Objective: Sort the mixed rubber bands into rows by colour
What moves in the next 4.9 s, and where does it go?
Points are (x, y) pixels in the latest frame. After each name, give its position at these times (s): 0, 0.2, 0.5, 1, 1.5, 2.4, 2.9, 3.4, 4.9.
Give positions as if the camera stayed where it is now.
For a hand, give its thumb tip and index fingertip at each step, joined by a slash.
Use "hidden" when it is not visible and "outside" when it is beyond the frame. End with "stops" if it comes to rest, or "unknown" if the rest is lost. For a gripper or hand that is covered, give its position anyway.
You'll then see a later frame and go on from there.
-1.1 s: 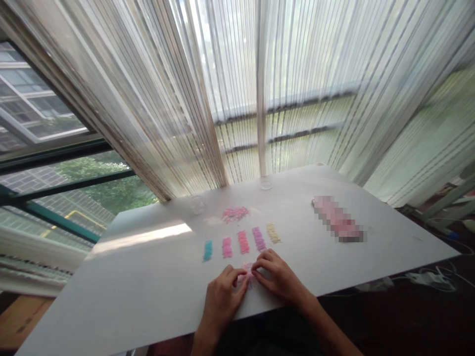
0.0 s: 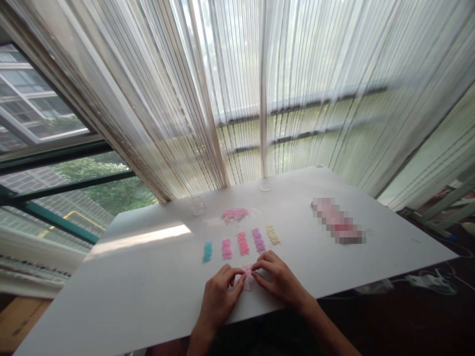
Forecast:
pink rubber band: hidden hidden (248, 273) (246, 269) (249, 266) (226, 258) (226, 259) hidden hidden
left hand: (243, 276)/(245, 277) (243, 276)/(246, 277) (244, 275)/(247, 276) (243, 274)/(246, 272) (246, 270)/(248, 270) (225, 261)/(226, 258) (227, 259)/(227, 259) (239, 254)/(240, 253) (239, 255)/(240, 254)
right hand: (255, 274)/(251, 274) (254, 275)/(251, 273) (254, 272)/(252, 273) (259, 263)/(256, 266) stops

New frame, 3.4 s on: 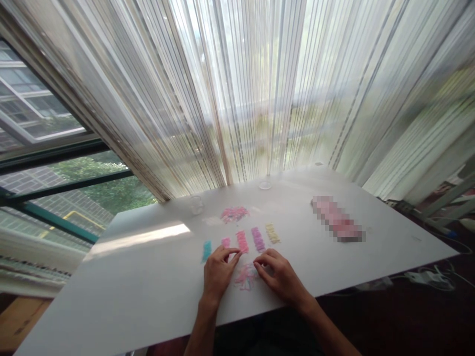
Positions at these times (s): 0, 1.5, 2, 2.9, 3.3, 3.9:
left hand: (239, 252)/(239, 252) (239, 254)/(240, 252) (236, 273)/(239, 267) (242, 272)/(246, 266) (244, 275)/(247, 269) (243, 275)/(248, 272)
right hand: (257, 264)/(254, 268) (256, 264)/(254, 269) (258, 265)/(252, 265) (261, 264)/(252, 263) (267, 264)/(259, 264) (258, 266)/(250, 267)

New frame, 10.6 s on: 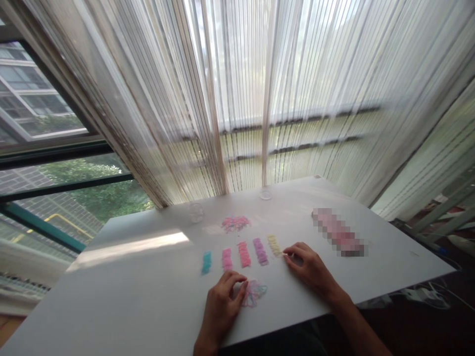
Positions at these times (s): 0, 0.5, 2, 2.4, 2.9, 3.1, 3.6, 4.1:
left hand: (245, 283)/(248, 284) (245, 283)/(247, 285) (221, 221)/(223, 220) (230, 236)/(230, 238) (247, 292)/(244, 293) (242, 287)/(243, 294) (243, 285)/(246, 291) (248, 290)/(249, 291)
right hand: (286, 256)/(284, 257) (284, 257)/(281, 260) (272, 214)/(270, 217) (272, 215)/(270, 218) (262, 259)/(262, 264) (261, 263)/(261, 267) (261, 266)/(259, 271) (259, 286)/(255, 285)

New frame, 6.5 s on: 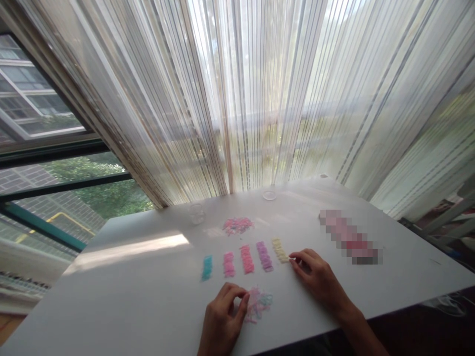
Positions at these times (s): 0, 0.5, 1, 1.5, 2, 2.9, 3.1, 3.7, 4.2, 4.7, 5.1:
left hand: (249, 296)/(249, 301) (239, 304)/(241, 298) (234, 319)/(238, 313) (236, 312)/(240, 318) (246, 309)/(248, 312) (249, 298)/(254, 296) (248, 297)/(253, 297) (252, 298)/(256, 298) (251, 296)/(253, 298) (250, 296)/(252, 300) (248, 296)/(251, 296)
right hand: (292, 259)/(289, 260) (276, 288)/(270, 290) (269, 302)/(263, 299) (269, 296)/(264, 299) (266, 304)/(263, 302) (260, 295)/(257, 300) (260, 297)/(257, 299) (259, 295)/(258, 299) (260, 293)/(260, 298) stops

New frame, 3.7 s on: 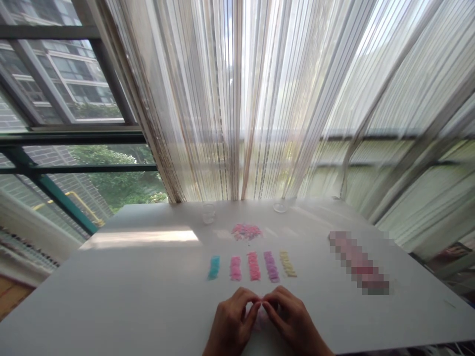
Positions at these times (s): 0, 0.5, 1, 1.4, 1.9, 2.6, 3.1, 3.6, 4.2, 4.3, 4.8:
yellow rubber band: (261, 301) (261, 301) (262, 299) (265, 299) (296, 273) (294, 273) (291, 276) hidden hidden hidden hidden
left hand: (257, 305)/(260, 307) (255, 303)/(257, 306) (255, 303)/(257, 307) (253, 302)/(256, 303) (255, 304)/(255, 303) (254, 303)/(255, 311) (243, 295)/(246, 288) (249, 312)/(250, 316) (251, 312)/(252, 315) (253, 312)/(254, 315) (256, 312)/(259, 313)
right hand: (265, 303)/(262, 308) (266, 302)/(264, 307) (266, 302)/(264, 308) (268, 301)/(265, 306) (298, 274)/(295, 276) (299, 276)/(295, 274) (297, 279)/(292, 281) (274, 304)/(267, 307) (269, 311)/(264, 308) (268, 313)/(263, 306) (269, 311)/(265, 313)

